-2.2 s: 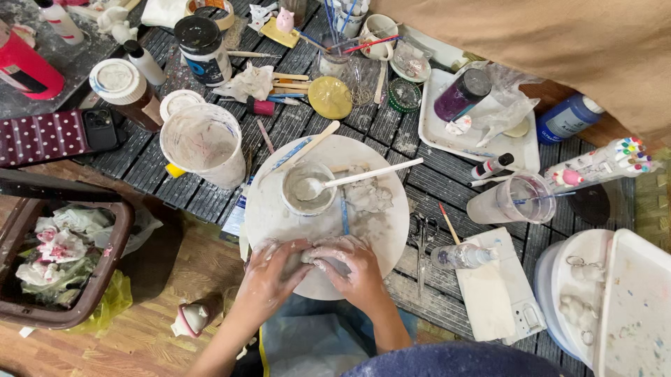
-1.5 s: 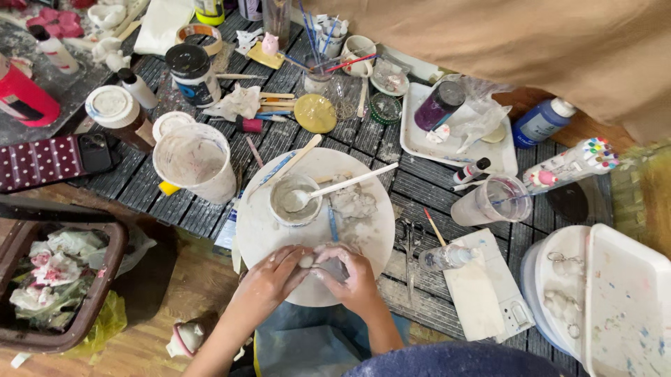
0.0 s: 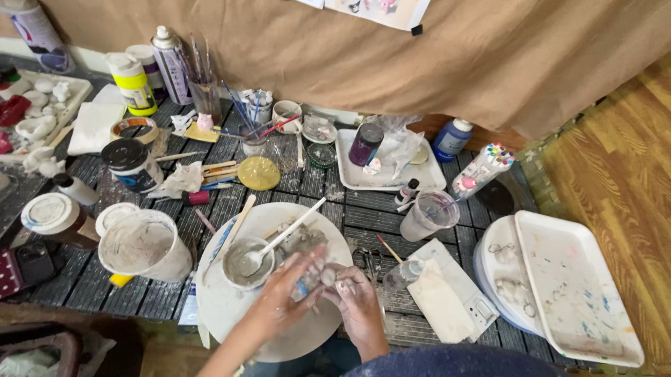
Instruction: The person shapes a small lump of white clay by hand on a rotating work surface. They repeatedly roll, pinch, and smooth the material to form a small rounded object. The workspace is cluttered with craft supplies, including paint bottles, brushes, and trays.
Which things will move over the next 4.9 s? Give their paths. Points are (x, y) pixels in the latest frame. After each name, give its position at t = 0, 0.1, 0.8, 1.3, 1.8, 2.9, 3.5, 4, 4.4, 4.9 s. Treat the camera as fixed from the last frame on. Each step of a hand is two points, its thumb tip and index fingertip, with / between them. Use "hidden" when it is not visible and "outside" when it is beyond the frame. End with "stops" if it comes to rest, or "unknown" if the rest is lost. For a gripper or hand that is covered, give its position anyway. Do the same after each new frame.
small rounded clay ball: (329, 275) (327, 272) (310, 284) (306, 283) (302, 289) stops
left hand: (324, 293)/(319, 251) (329, 297)/(310, 256) (317, 302)/(309, 272) (305, 295)/(292, 264) (306, 300)/(301, 273) (306, 302)/(305, 277) (306, 303)/(305, 278) (304, 303)/(303, 280) (305, 304)/(307, 280) (304, 301)/(305, 285)
right hand: (341, 286)/(339, 279) (336, 282)/(336, 279) (332, 294)/(334, 289) (318, 307)/(324, 300) (331, 299)/(334, 289) (316, 292)/(315, 286) (320, 291)/(317, 279) (311, 296)/(313, 289) (319, 295)/(317, 275) (311, 296)/(313, 274)

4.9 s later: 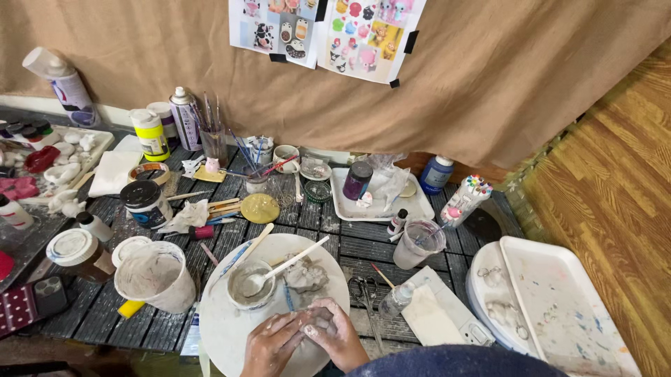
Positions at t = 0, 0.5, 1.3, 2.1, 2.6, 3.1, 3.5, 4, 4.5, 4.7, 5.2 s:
right hand: (309, 328)/(312, 307) (309, 331)/(313, 306) (306, 335)/(307, 326) (310, 340)/(313, 325) (306, 341)/(313, 326) (304, 344)/(314, 323) (307, 343)/(314, 331) (304, 342)/(316, 330) (310, 344)/(317, 325) (305, 342)/(314, 327) (300, 341)/(309, 326)

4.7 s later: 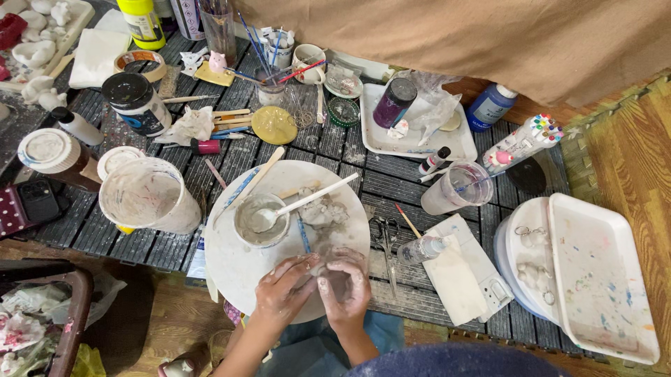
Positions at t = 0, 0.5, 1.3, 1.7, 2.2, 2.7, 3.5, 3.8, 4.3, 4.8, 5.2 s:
small rounded clay ball: (319, 270) (318, 271) (323, 273) (327, 275) (332, 276) stops
left hand: (316, 279)/(314, 259) (317, 281)/(315, 261) (326, 284)/(321, 260) (327, 286)/(326, 264) (330, 289)/(333, 266) stops
right hand: (322, 278)/(332, 264) (317, 277)/(329, 265) (323, 287)/(334, 265) (328, 293)/(330, 265) (333, 289)/(329, 256) (334, 285)/(329, 257) (349, 275)/(332, 254) (335, 284)/(329, 256) (331, 283)/(331, 247) (338, 284)/(331, 252) (338, 280)/(334, 253)

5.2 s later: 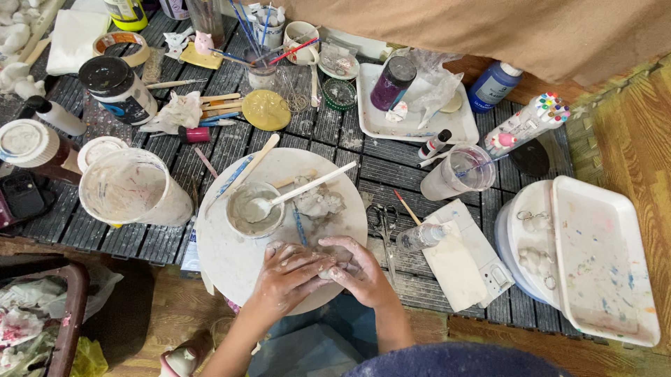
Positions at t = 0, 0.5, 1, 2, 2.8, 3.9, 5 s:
right hand: (332, 271)/(326, 243) (327, 279)/(338, 257) (325, 277)/(329, 265) (329, 278)/(331, 256) (327, 283)/(330, 269) (328, 283)/(329, 271) (330, 288)/(330, 252)

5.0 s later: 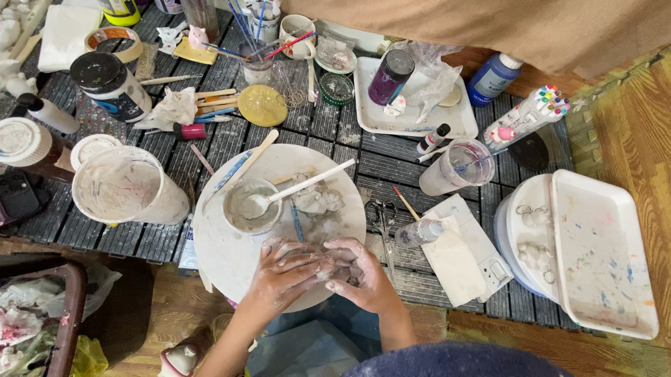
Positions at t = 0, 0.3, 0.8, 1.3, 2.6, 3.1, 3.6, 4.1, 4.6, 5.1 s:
small rounded clay ball: (325, 272) (325, 275) (322, 258) (319, 262) (319, 258) (318, 250) (321, 254) (318, 258) stops
left hand: (321, 283)/(324, 263) (324, 286)/(326, 265) (322, 278)/(315, 249) (313, 271)/(311, 268) (316, 273)/(306, 252) (317, 270)/(296, 238) (319, 270)/(315, 253) (315, 272)/(317, 257) (314, 270)/(309, 258) (310, 269)/(314, 255)
right hand: (329, 285)/(330, 249) (335, 283)/(328, 246) (331, 261)/(330, 247) (329, 262)/(324, 243) (329, 258)/(325, 242) (325, 255)/(318, 237) (324, 263)/(323, 233) (324, 258)/(324, 242) (319, 268)/(329, 245) (318, 263)/(325, 256)

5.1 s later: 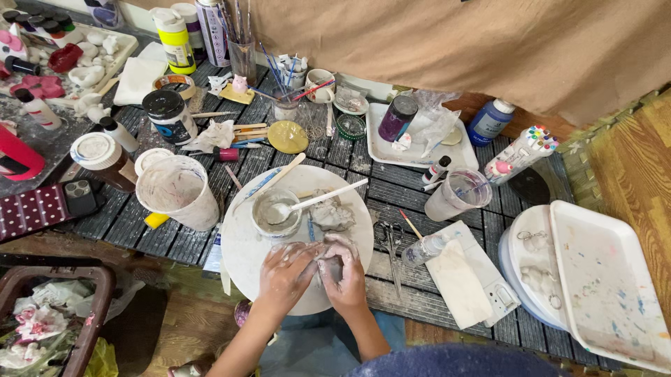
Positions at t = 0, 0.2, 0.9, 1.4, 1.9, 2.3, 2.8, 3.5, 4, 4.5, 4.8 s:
small rounded clay ball: (319, 254) (318, 254) (319, 255) (320, 254) (312, 249) (316, 252) (306, 245) (312, 256) (309, 251) (306, 249) (293, 264)
left hand: (315, 264)/(319, 249) (314, 264)/(318, 249) (315, 264)/(315, 246) (316, 263)/(318, 246) (318, 258)/(311, 239) (318, 265)/(317, 250) (310, 257)/(307, 237) (312, 264)/(309, 248) (313, 262)/(308, 243) (310, 258)/(303, 242) (295, 274)/(290, 259)
right hand: (322, 262)/(329, 253) (321, 262)/(328, 254) (322, 263)/(336, 252) (322, 263)/(336, 249) (349, 251)/(349, 242) (337, 213)/(350, 210) (342, 215)/(352, 205) (312, 256)/(320, 247) (331, 250)/(329, 239) (306, 282)/(306, 266) (349, 229)/(358, 212)

